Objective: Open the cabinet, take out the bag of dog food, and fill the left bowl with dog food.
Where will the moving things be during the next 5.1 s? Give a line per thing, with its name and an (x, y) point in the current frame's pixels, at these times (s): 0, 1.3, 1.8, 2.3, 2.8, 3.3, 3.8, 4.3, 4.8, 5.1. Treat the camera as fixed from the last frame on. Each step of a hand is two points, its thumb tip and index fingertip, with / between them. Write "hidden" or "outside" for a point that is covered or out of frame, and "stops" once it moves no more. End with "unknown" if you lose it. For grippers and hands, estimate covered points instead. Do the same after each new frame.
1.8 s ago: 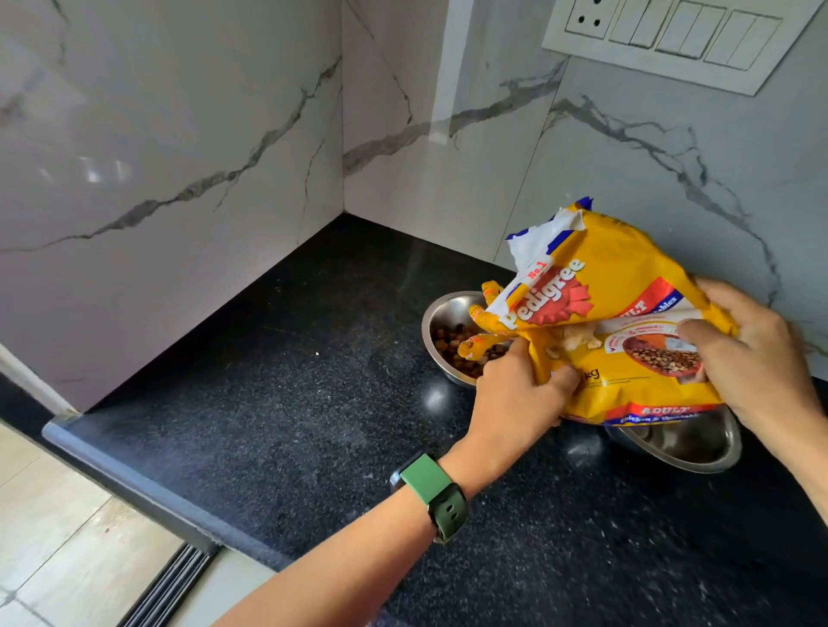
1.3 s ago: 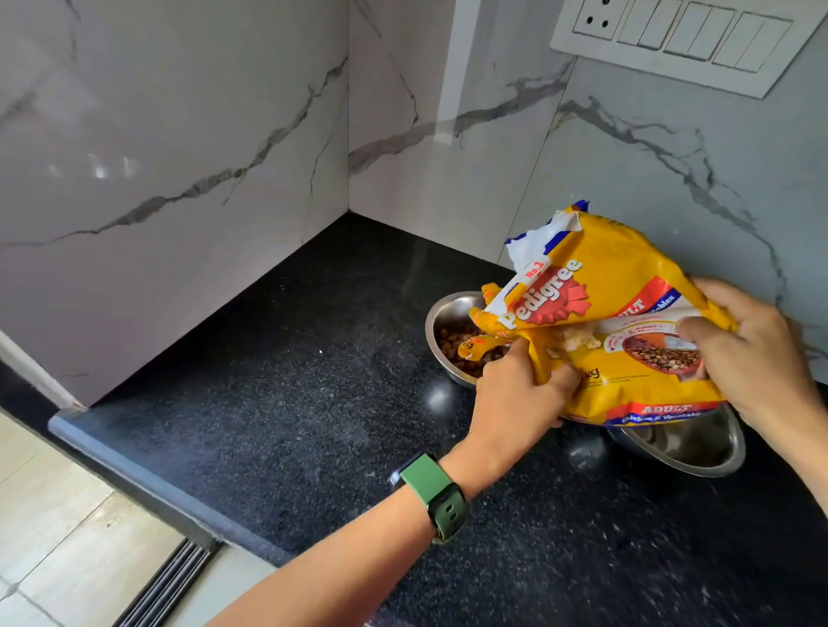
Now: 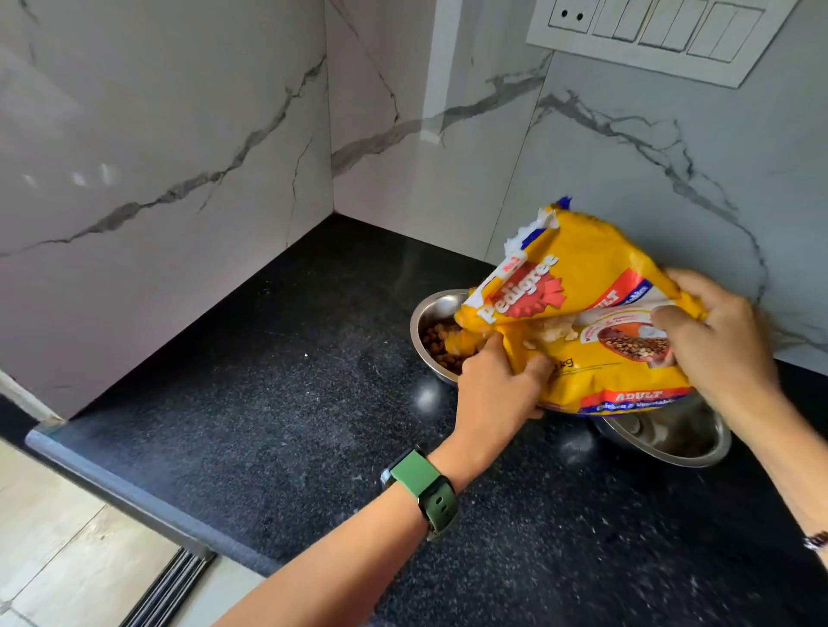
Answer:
yellow Pedigree dog food bag: (580, 317) (586, 311) (588, 310) (592, 311) (586, 305) (590, 310) (591, 310) (581, 317) (583, 321) (596, 303)
left hand: (549, 353)/(529, 344) (552, 353)/(538, 347) (553, 353)/(541, 347) (560, 354)/(541, 348) (555, 351)/(537, 341) (561, 355)/(542, 346) (561, 356)/(544, 347) (552, 361)/(537, 350) (560, 364)/(542, 357) (569, 358)/(549, 347)
right hand: (660, 304)/(641, 268) (664, 304)/(639, 259) (668, 296)/(637, 254) (673, 299)/(642, 262) (669, 293)/(637, 245) (668, 296)/(636, 256) (666, 294)/(635, 251) (660, 305)/(635, 256) (657, 304)/(634, 263) (671, 290)/(658, 242)

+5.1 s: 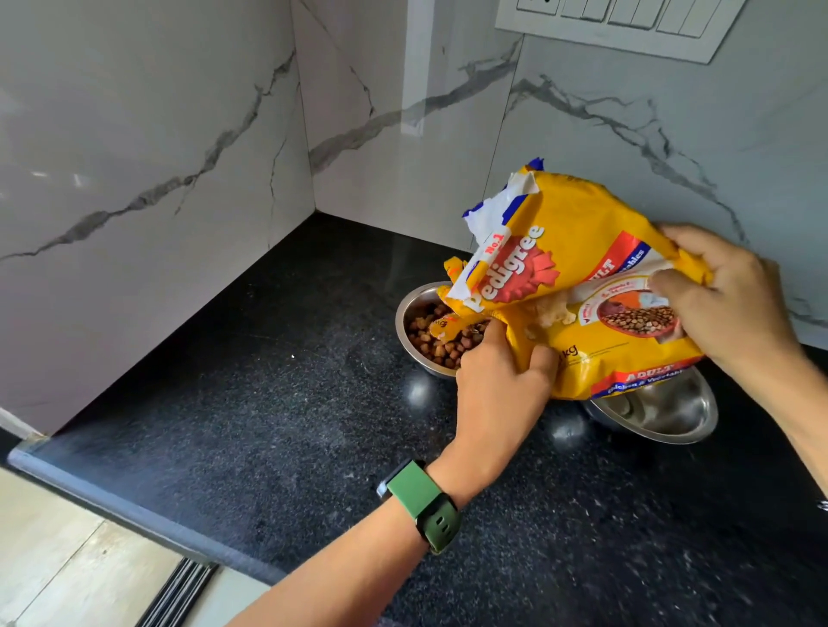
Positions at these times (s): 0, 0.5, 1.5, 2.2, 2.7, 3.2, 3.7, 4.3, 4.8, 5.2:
yellow Pedigree dog food bag: (574, 286) (573, 292) (576, 281) (581, 267) (579, 260) (587, 259) (596, 268) (587, 285) (579, 299) (564, 279)
left hand: (550, 343)/(531, 333) (553, 348)/(534, 342) (551, 335)/(532, 330) (550, 331)/(536, 325) (542, 328)/(530, 322) (547, 331)/(533, 327) (556, 341)/(543, 334) (551, 347)/(540, 347) (544, 354)/(527, 345) (522, 330)/(505, 321)
right hand: (648, 269)/(633, 222) (655, 275)/(632, 232) (653, 267)/(632, 219) (661, 263)/(640, 211) (657, 253)/(632, 205) (666, 258)/(645, 199) (670, 269)/(661, 215) (664, 282)/(646, 240) (642, 317)/(644, 280) (609, 318)/(631, 286)

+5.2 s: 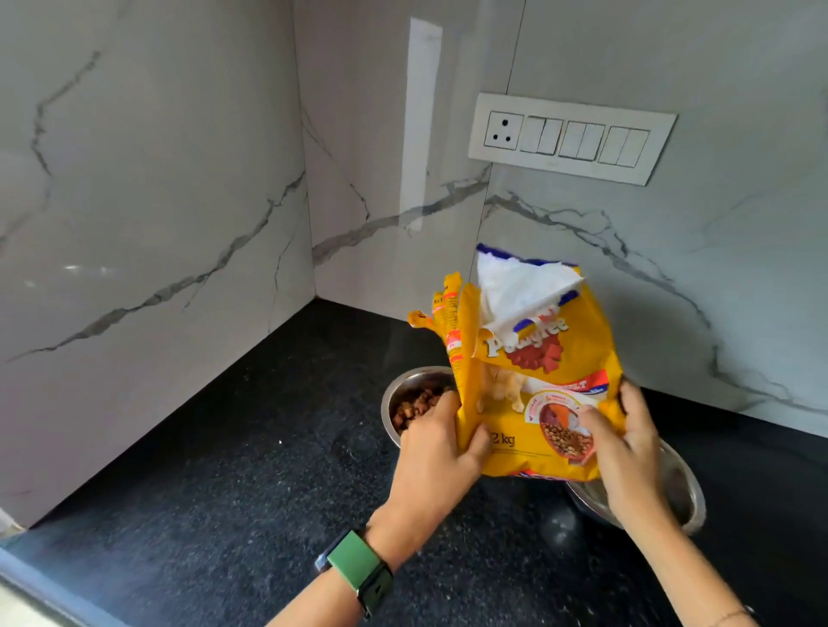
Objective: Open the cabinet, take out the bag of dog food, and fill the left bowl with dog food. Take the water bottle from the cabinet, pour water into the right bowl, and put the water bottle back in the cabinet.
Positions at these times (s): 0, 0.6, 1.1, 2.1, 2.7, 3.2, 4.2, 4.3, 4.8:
yellow Pedigree dog food bag: (530, 371) (508, 322) (529, 339) (380, 46) outside outside outside stops
left hand: (489, 422)/(477, 411) (467, 387)/(450, 378) (481, 418)/(467, 362) outside outside outside outside outside outside
right hand: (577, 407)/(596, 375) (546, 377)/(560, 348) (541, 392)/(558, 361) outside outside outside outside outside outside

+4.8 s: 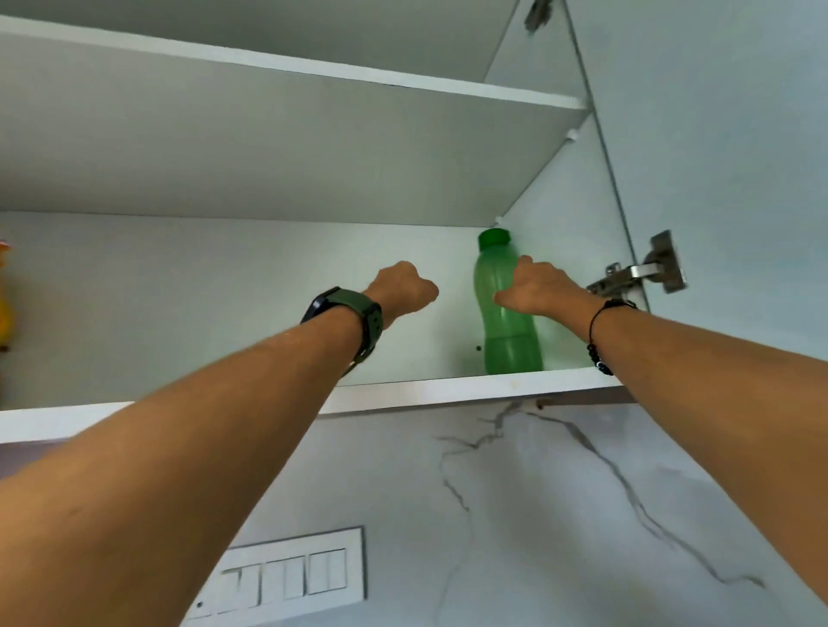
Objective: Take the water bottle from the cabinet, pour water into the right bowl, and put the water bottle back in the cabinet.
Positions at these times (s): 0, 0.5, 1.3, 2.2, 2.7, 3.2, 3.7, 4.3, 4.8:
green plastic water bottle: (506, 312) (506, 312) (490, 304) (475, 344) outside hidden hidden hidden hidden
green bottle cap: (494, 238) (494, 238) (483, 220) (455, 146) outside hidden hidden hidden hidden
left hand: (427, 289)/(415, 289) (513, 295)/(480, 300) (525, 292)/(493, 307) (524, 319)/(509, 362) unknown
right hand: (497, 298)/(521, 273) (528, 317)/(527, 312) (490, 326)/(507, 319) (457, 462)/(439, 399) unknown

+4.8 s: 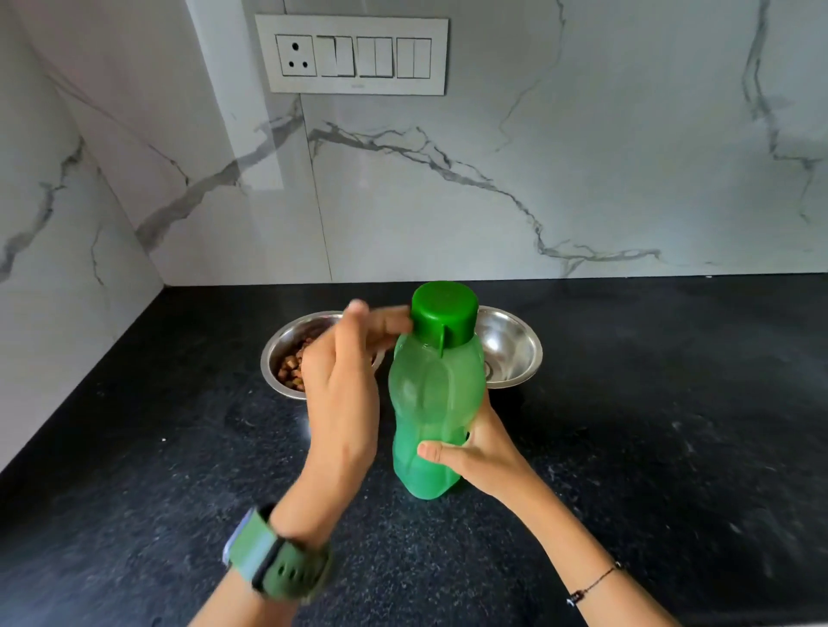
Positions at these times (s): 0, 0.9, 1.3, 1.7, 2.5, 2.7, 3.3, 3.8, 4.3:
green plastic water bottle: (435, 405) (433, 406) (433, 409) (434, 409) (434, 408) (435, 409) (436, 401) (551, 376) (601, 383)
green bottle cap: (444, 312) (439, 311) (439, 314) (439, 313) (439, 312) (441, 309) (368, 234) (419, 434) (422, 433)
left hand: (359, 302)/(415, 311) (373, 243)/(410, 271) (408, 259)/(456, 279) (358, 215)/(410, 240) (399, 273)/(412, 260) (461, 343)/(471, 267) (348, 181)/(367, 184) (448, 451)/(414, 424) (445, 424)/(411, 396)
right hand: (418, 451)/(436, 373) (415, 450)/(436, 371) (414, 455)/(438, 370) (414, 453)/(436, 373) (414, 455)/(434, 373) (413, 453)/(435, 370) (417, 453)/(439, 369) (535, 422)/(563, 351) (581, 417)/(600, 323)

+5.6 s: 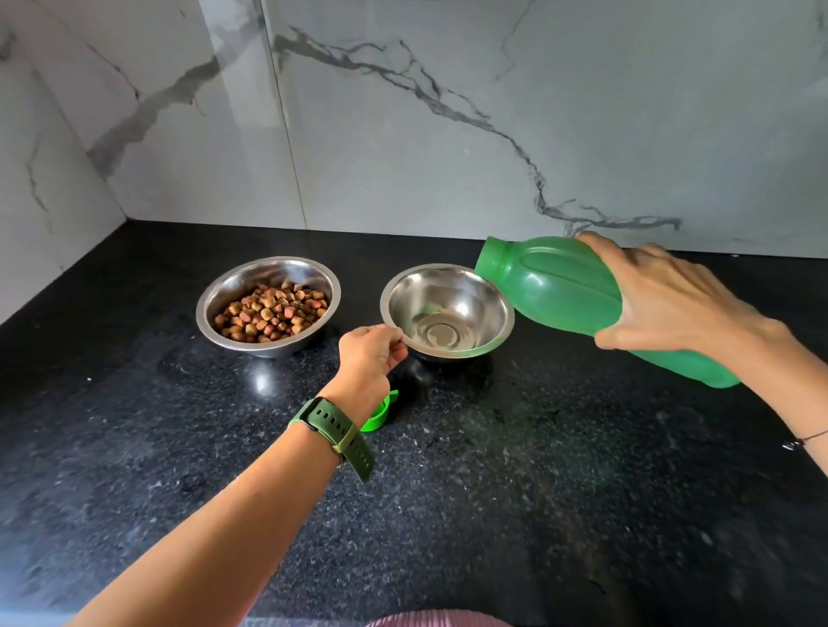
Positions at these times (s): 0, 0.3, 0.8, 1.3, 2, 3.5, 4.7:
green plastic water bottle: (603, 304) (607, 297) (610, 294) (613, 292) (614, 283) (624, 266) (653, 277)
right hand: (595, 335)/(584, 223) (597, 329)/(581, 216) (599, 332)/(579, 220) (605, 332)/(582, 219) (607, 321)/(582, 213) (614, 302)/(586, 190) (631, 311)/(609, 193)

